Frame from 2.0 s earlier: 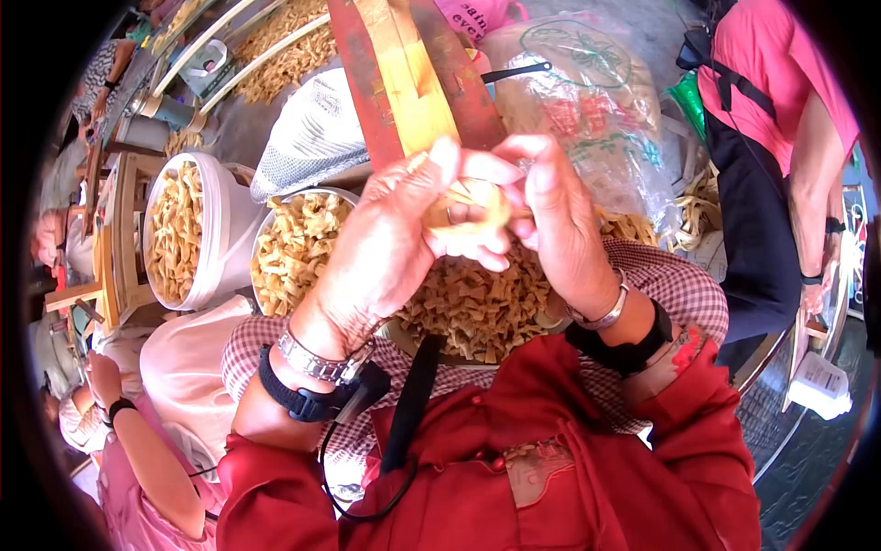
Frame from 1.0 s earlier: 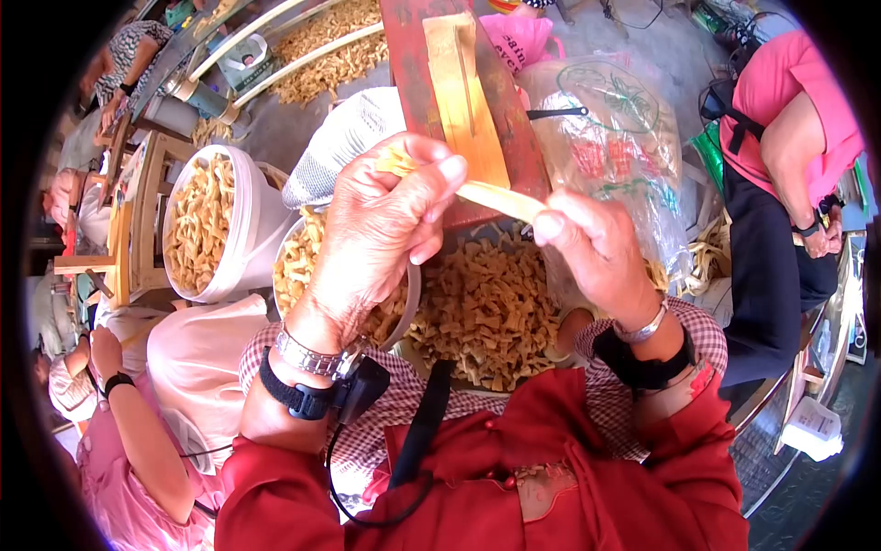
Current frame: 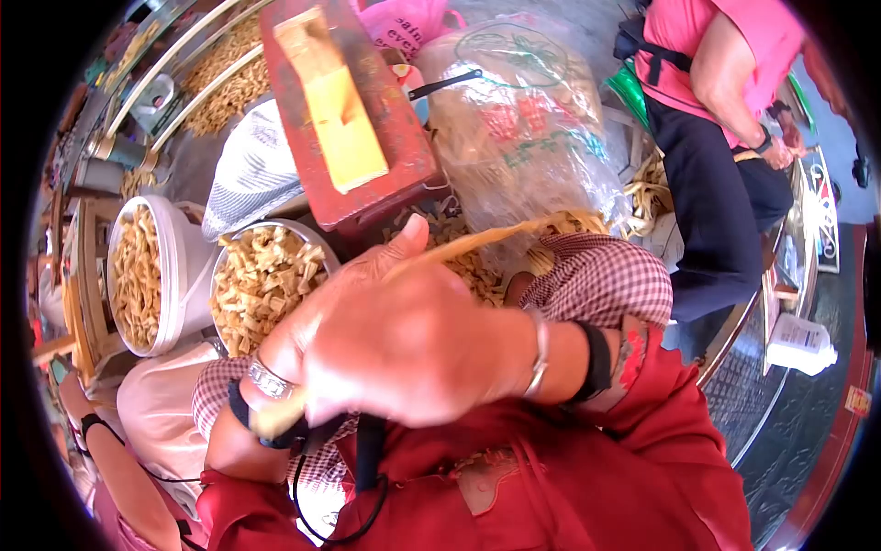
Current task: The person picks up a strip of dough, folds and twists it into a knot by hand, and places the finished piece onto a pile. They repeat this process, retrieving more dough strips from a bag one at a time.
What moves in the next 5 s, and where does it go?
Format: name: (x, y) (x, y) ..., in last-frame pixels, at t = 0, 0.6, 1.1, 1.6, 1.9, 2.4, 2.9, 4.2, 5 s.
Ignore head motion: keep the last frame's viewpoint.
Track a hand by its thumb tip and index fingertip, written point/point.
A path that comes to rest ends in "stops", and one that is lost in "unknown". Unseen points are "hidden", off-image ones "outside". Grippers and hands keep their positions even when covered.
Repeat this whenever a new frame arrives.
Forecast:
pale yellow dough strip: (447, 251) (374, 238) (363, 253) (408, 273) (408, 275) (399, 229) (378, 232) (313, 361) (400, 226)
left hand: (414, 233)/(450, 291) (385, 235)/(393, 231) (362, 243)/(358, 213) (403, 270)/(430, 211) (412, 231)/(435, 196) (283, 171)/(381, 186) (362, 190)/(366, 212) (405, 229)/(423, 250) (394, 232)/(395, 216)
right hand: (331, 399)/(337, 384) (379, 199)/(378, 191) (364, 227)/(366, 236) (439, 243)/(405, 261) (421, 237)/(406, 217) (473, 203)/(469, 211) (405, 255)/(408, 252) (349, 338)/(359, 335) (416, 197)/(413, 219)

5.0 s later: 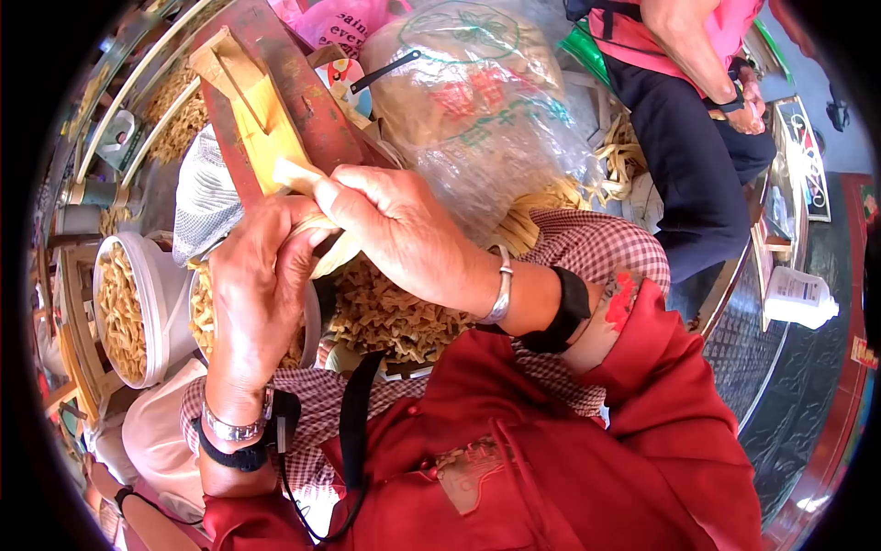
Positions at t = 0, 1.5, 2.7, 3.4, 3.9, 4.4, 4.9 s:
pale yellow dough strip: (322, 227) (300, 228) (292, 215) (224, 100) (277, 116) (327, 280) (325, 222)
left hand: (317, 235)/(316, 218) (311, 226)/(304, 150) (237, 192)/(271, 199) (176, 107)/(190, 110) (217, 184)/(227, 236) (344, 207)/(373, 224) (307, 235)/(322, 233)
right hand: (329, 195)/(338, 217) (309, 194)/(317, 206) (335, 224)/(338, 214) (299, 66)/(318, 66) (299, 120)/(313, 123) (307, 419)/(323, 386) (331, 176)/(318, 193)

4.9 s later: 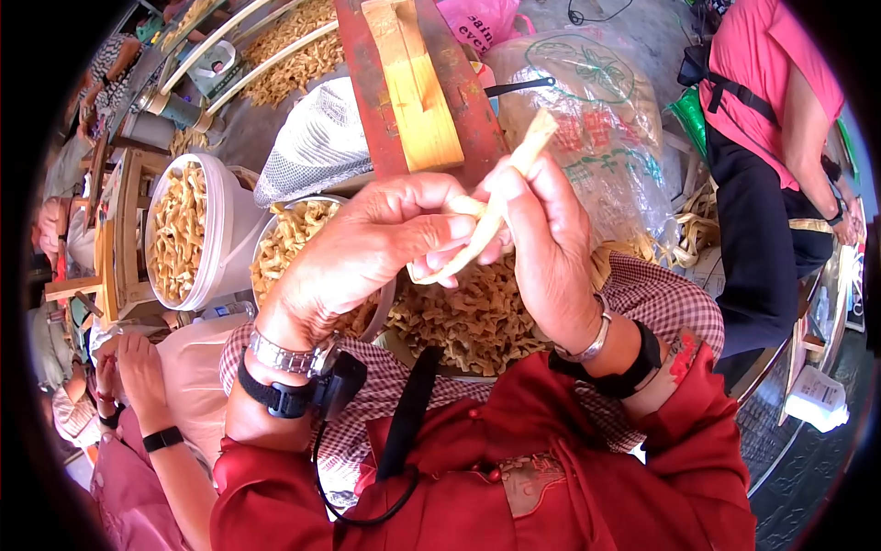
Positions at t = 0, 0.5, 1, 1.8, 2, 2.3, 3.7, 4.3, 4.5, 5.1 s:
pale yellow dough strip: (489, 218) (451, 211) (473, 213) (437, 177) (434, 180) (427, 191) (385, 447) (435, 393) (411, 369) (396, 362)
left hand: (471, 223)/(481, 226) (464, 196)/(454, 184) (483, 212)/(499, 157) (326, 98)/(420, 127) (413, 144)/(432, 165) (392, 137)/(392, 151) (431, 350)/(464, 358) (378, 344)/(400, 364) (387, 354)/(411, 375) (401, 382)/(391, 385)
right hand: (509, 178)/(485, 188) (469, 198)/(469, 197) (498, 185)/(479, 194) (502, 196)/(505, 200) (490, 191)/(489, 192) (477, 214)/(485, 219) (403, 446)/(414, 442) (463, 411)/(443, 406) (433, 439)/(426, 423) (404, 374)/(419, 370)

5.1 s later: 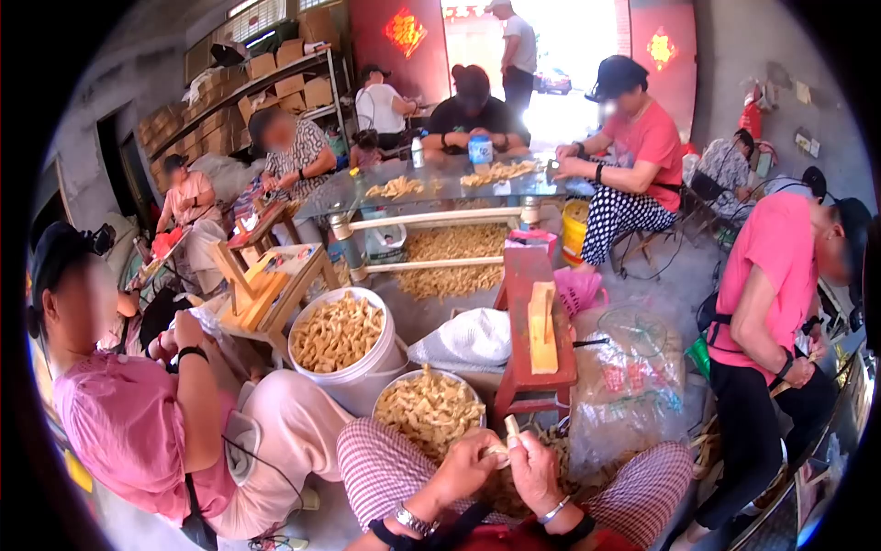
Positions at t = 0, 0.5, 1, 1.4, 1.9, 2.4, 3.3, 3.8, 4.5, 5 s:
pale yellow dough strip: (507, 441) (507, 454) (520, 466) (525, 465) (523, 461) (505, 451) (528, 460) (532, 469) (515, 467) (517, 468)
left hand: (500, 457)/(495, 456) (508, 456)/(504, 452) (521, 467)/(532, 445) (531, 456)/(540, 441) (500, 431)/(532, 440) (517, 450)/(516, 449) (502, 461)/(506, 454) (490, 475)/(504, 476) (515, 455)/(530, 466) (513, 466)/(534, 466)
right hand: (513, 442)/(515, 449) (513, 451)/(515, 455) (536, 456)/(530, 455) (540, 451)/(537, 446) (540, 470)/(547, 465) (529, 468)/(535, 465) (558, 463)/(564, 456) (563, 460)/(556, 450) (547, 459)/(542, 451) (541, 459)/(523, 446)

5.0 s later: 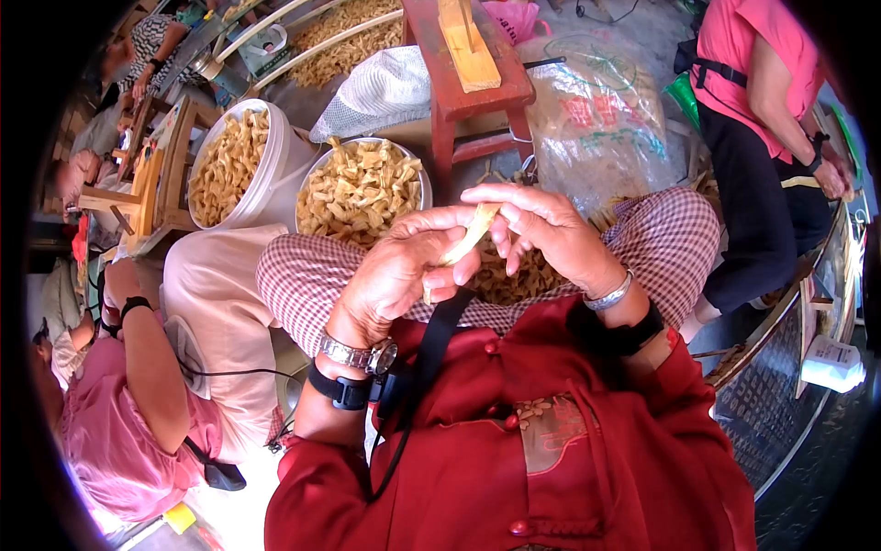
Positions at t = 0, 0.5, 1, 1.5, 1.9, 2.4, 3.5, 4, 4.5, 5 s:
pale yellow dough strip: (471, 234) (496, 228) (490, 234) (487, 231) (484, 215) (485, 137) (481, 43) (555, 51) hidden hidden
left hand: (461, 232)/(496, 224) (481, 233)/(510, 228) (488, 231)/(513, 221) (485, 226)/(509, 217) (469, 202)/(474, 204) (464, 126)/(467, 132) (442, 30)/(440, 36) (484, 80)/(483, 102) (486, 169)/(481, 176) (499, 199)/(490, 198)
right hand: (505, 210)/(471, 195) (507, 223)/(480, 193) (516, 223)/(483, 198) (514, 212)/(482, 194) (517, 208)/(495, 203) (514, 129)/(509, 136) (501, 42)/(498, 44) (557, 38)/(547, 43) (563, 26)/(556, 34) (643, 203)/(639, 209)

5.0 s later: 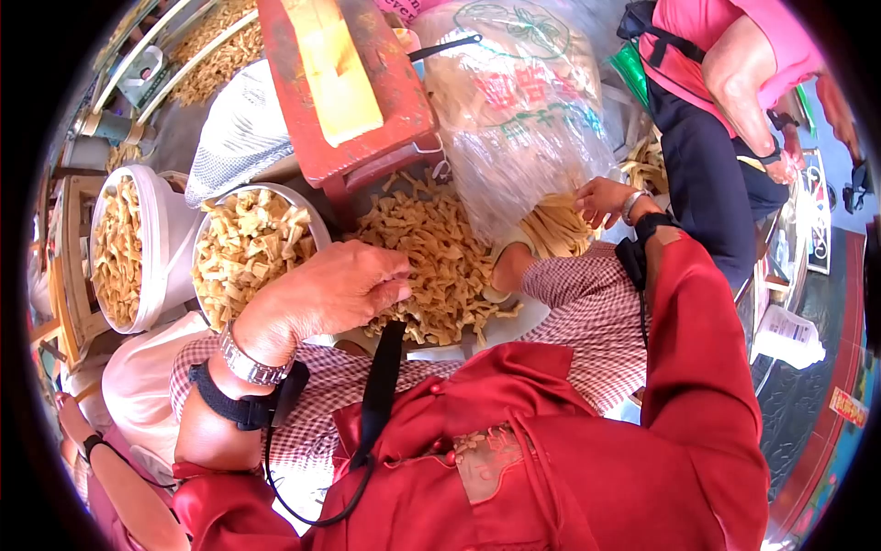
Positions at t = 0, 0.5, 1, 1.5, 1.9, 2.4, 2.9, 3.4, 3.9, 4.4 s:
bunch of dough strips: (557, 225) (557, 225) (557, 225) (557, 225) (557, 225) (552, 228) (541, 241) (603, 247) (545, 216) (504, 215)
left hand: (407, 289)/(396, 280) (413, 282)/(413, 257) (411, 270)/(410, 243) (413, 274)/(413, 244) (416, 273)/(416, 248) (410, 273)/(414, 240) (405, 275)/(409, 241) (419, 275)/(429, 235) (409, 267)/(417, 232) (423, 266)/(414, 241)
right hand: (582, 205)/(577, 210) (541, 201)/(538, 198) (532, 195)/(530, 199) (535, 200)/(537, 197) (540, 195)/(544, 193) (556, 223)/(561, 210) (583, 258)/(584, 250) (722, 154)/(674, 121) (536, 144)/(551, 160) (482, 209)/(492, 204)

